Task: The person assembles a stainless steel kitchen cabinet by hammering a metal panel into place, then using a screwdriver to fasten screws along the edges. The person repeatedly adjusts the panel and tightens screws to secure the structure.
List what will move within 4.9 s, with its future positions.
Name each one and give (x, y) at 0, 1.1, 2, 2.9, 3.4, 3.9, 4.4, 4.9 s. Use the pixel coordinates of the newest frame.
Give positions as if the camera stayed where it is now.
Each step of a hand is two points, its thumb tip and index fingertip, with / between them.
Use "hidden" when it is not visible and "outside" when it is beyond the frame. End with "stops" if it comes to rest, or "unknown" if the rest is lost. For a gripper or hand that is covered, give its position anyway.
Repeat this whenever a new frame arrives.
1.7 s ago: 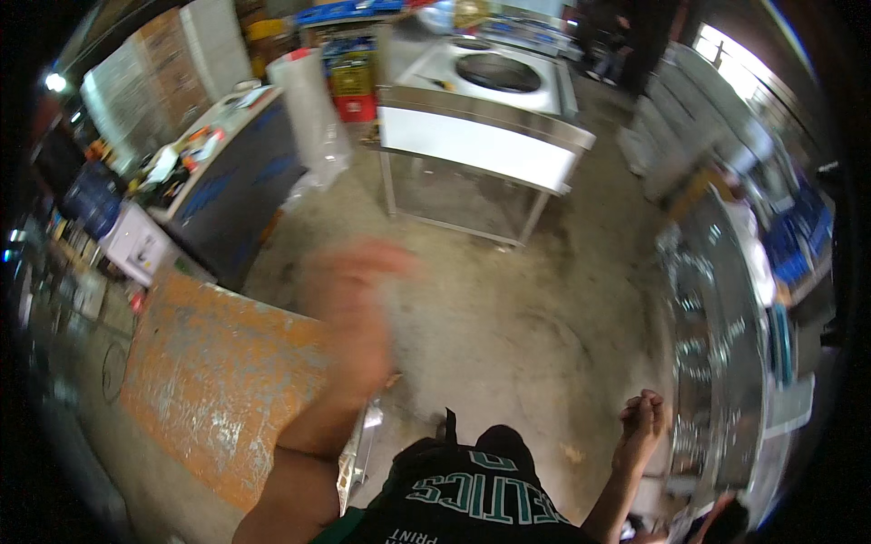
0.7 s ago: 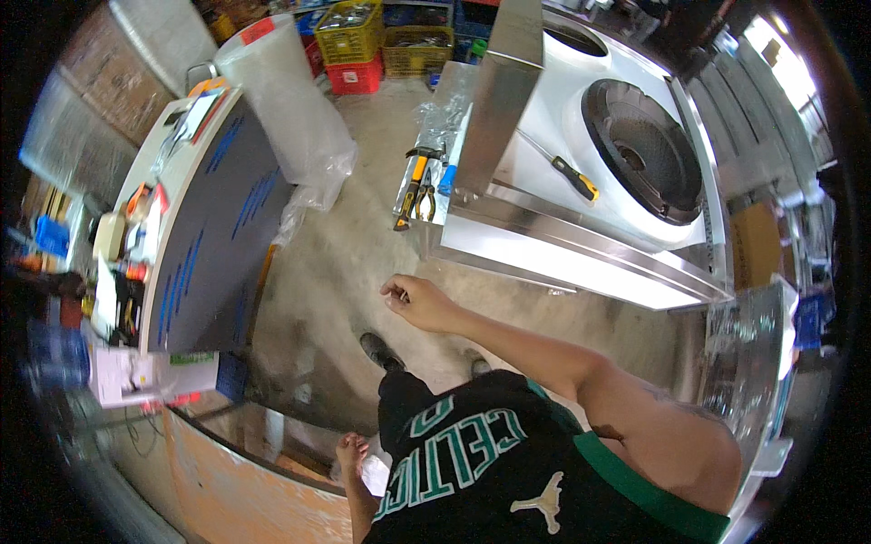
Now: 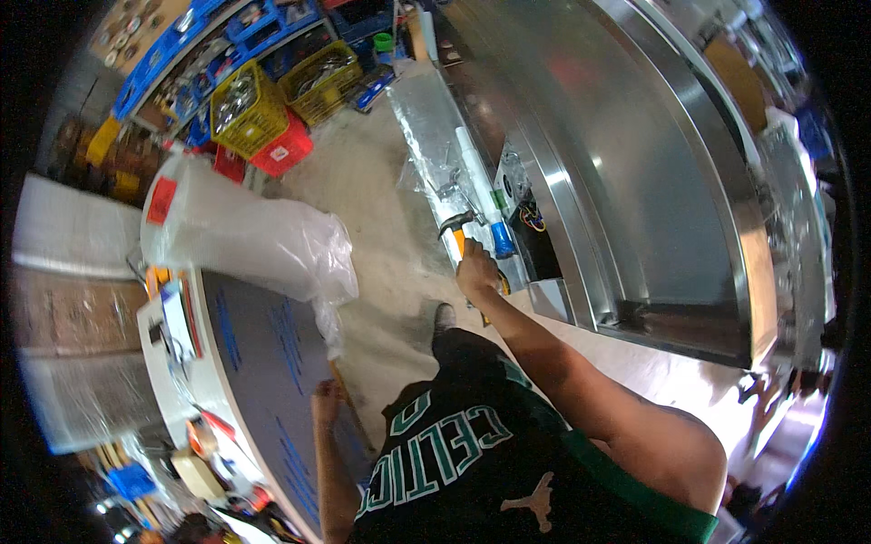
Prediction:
claw hammer with yellow and black handle: (465, 254) (557, 392) (567, 377) (586, 405) (563, 368) (548, 359) (551, 361) (561, 371)
left hand: (334, 382)/(336, 381) (383, 217)/(383, 210) (377, 257)/(377, 244) (370, 269)/(370, 257) (748, 121)/(748, 30) (814, 146)/(766, 106) (807, 161)/(773, 112) (809, 177)/(777, 133)
right hand: (462, 261)/(468, 248) (556, 376)/(546, 361) (572, 369)/(562, 354) (589, 386)/(572, 375) (577, 353)/(553, 346) (566, 345)/(540, 339) (564, 350)/(540, 341) (564, 357)/(551, 341)

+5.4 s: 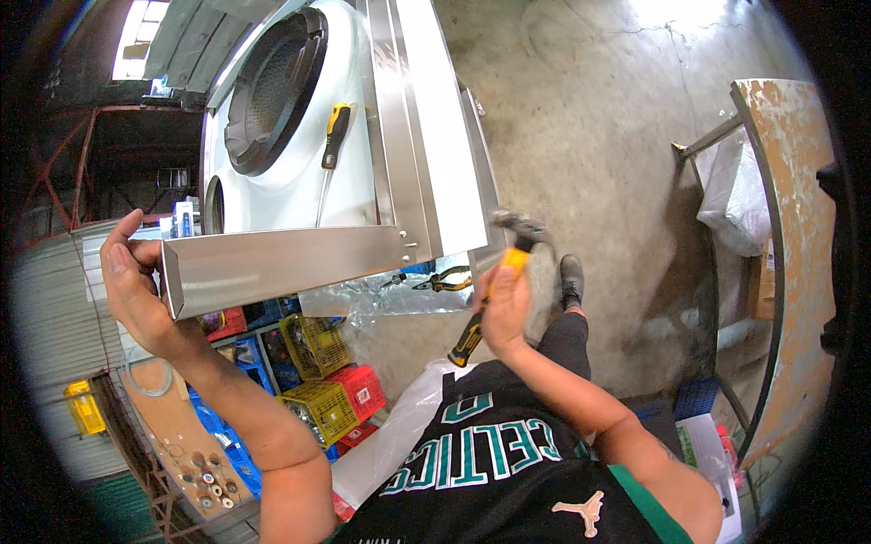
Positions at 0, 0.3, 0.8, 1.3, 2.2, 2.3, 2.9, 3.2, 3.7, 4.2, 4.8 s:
claw hammer with yellow and black handle: (501, 279) (509, 267) (537, 295) (523, 333) (523, 318) (523, 317) (525, 318) (527, 321) (528, 320) (535, 318) (519, 316)
left hand: (112, 251)/(134, 210) (215, 349)/(194, 323) (408, 243)/(412, 237) (436, 275)/(440, 241) (418, 273)/(427, 240) (418, 275)/(425, 241) (423, 269)/(435, 239) (422, 269)/(434, 242) unknown
right hand: (502, 262)/(488, 274) (505, 252)/(497, 264) (535, 277)/(530, 284) (524, 313)/(523, 321) (518, 303)/(521, 310) (519, 302)/(521, 309) (521, 305)/(524, 311) (523, 308)/(527, 313) (525, 307)/(528, 312) (533, 305)/(534, 308) (513, 303)/(515, 305)

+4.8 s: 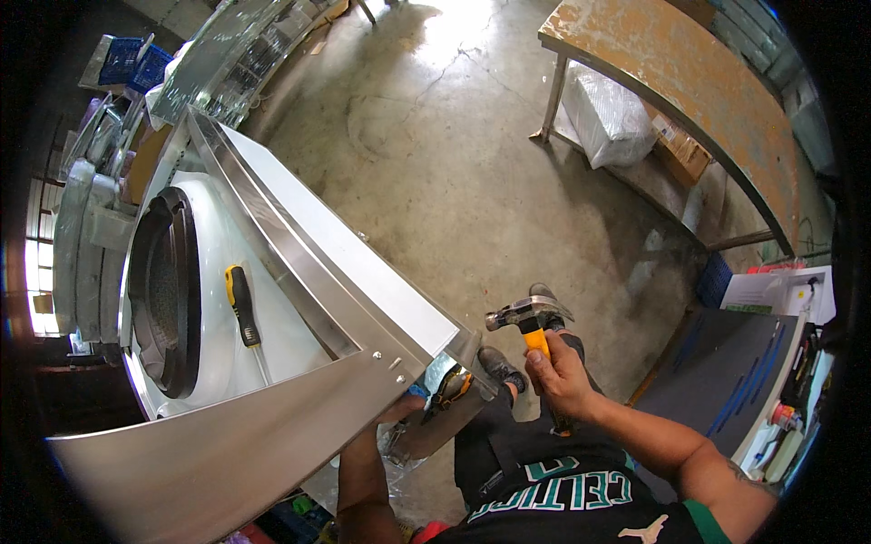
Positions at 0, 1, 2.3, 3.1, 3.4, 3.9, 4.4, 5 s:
claw hammer with yellow and black handle: (543, 358) (482, 365) (487, 366) (494, 350) (485, 343) (479, 346) (492, 339) (494, 339)
right hand: (528, 352)/(530, 354) (471, 369)/(466, 381) (475, 372)/(470, 383) (472, 376)/(472, 383) (470, 369)/(473, 378) (466, 365)/(472, 376) (477, 358)/(477, 373) (479, 359)/(479, 372)

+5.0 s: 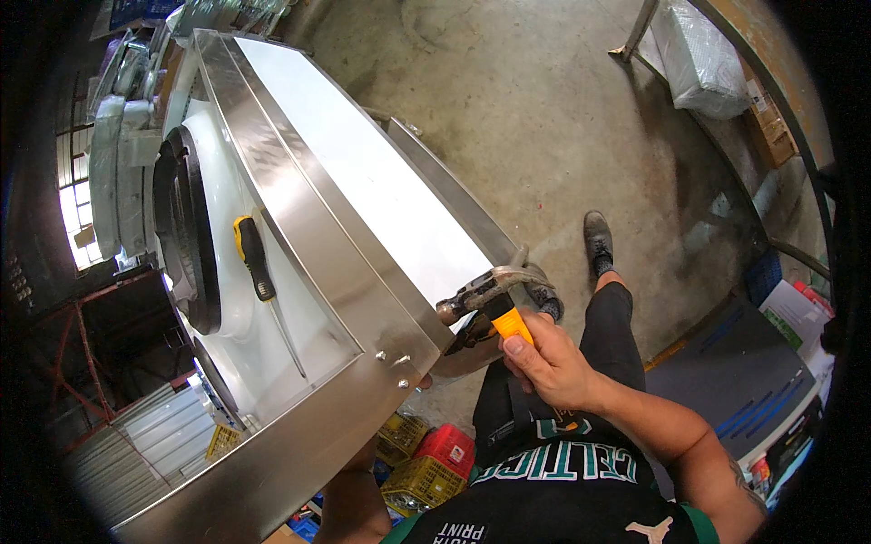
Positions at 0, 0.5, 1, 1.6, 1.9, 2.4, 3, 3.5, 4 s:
claw hammer with yellow and black handle: (523, 341) (523, 340) (546, 389) (467, 386) (470, 373) (463, 370) (449, 380) stops
long-nose pliers with yellow and black grips: (475, 333) (475, 333) (475, 333) (475, 333) (475, 333) (475, 333) (478, 312) (534, 394) (479, 409)
right hand: (505, 342)/(506, 345) (505, 341)/(503, 340) (545, 387)/(544, 364) (468, 379)/(455, 372) (463, 376)/(450, 368) (461, 370)/(453, 362) (474, 334)/(472, 323) (557, 398)/(556, 362) (508, 396)/(526, 360)

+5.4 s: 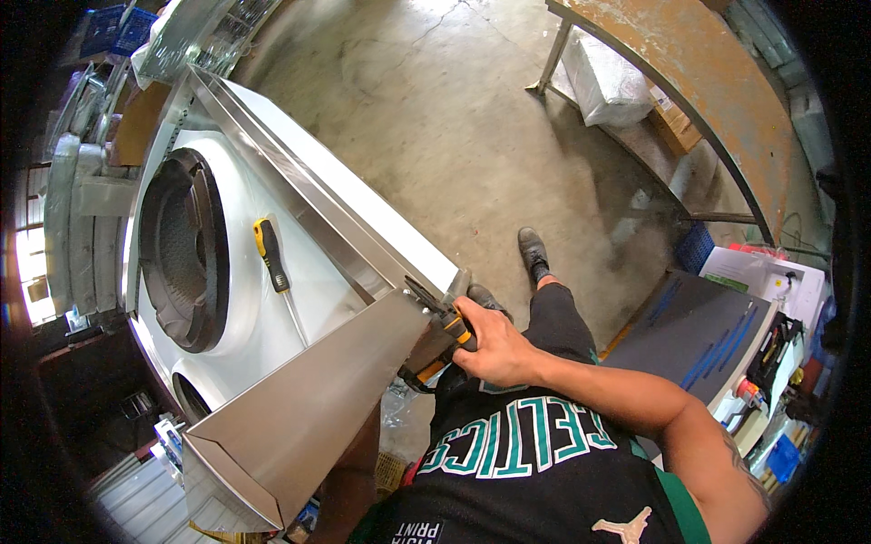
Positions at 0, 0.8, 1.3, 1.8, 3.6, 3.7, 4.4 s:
long-nose pliers with yellow and black grips: (448, 317) (452, 321) (450, 317) (449, 307) (463, 289) (461, 284) (447, 304)
right hand: (456, 352)/(457, 321) (471, 361)/(459, 320) (459, 362)/(474, 336) (466, 336)/(449, 308) (482, 297)/(458, 265) (482, 296)/(456, 263) (472, 311)/(446, 289)

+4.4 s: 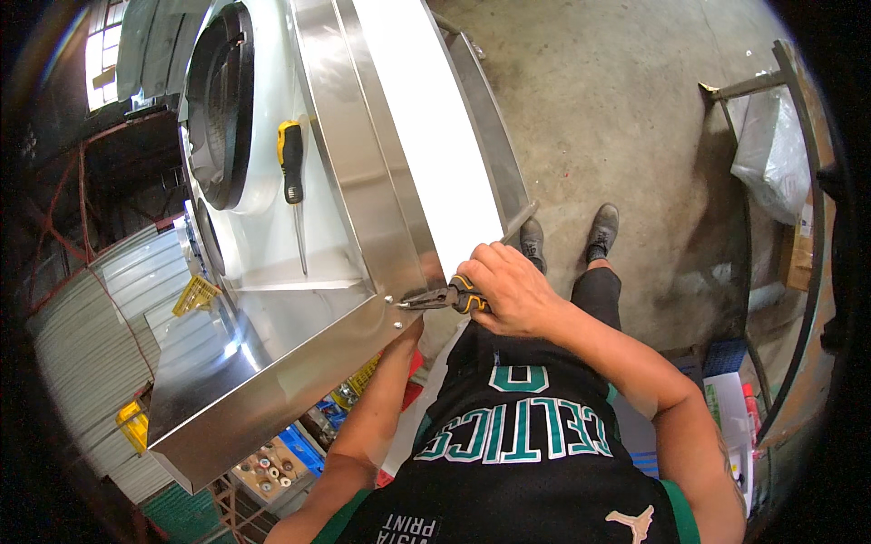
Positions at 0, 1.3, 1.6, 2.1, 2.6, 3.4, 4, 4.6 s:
long-nose pliers with yellow and black grips: (450, 295) (491, 275) (502, 275) (519, 287) (476, 257) (477, 256) (481, 257) hidden
left hand: (419, 287)/(419, 285) (432, 270)/(433, 257) (432, 254)/(436, 251) (469, 318)/(471, 319) (454, 334)/(452, 328) (431, 290)/(438, 289) (468, 341)/(474, 344) (482, 296)/(478, 295)
right hand: (476, 305)/(464, 274) (521, 300)/(516, 277) (520, 318)/(521, 289) (523, 313)/(522, 285) (480, 286)/(473, 277) (450, 285)/(444, 275) (550, 303)/(556, 292) (585, 196)/(585, 186)

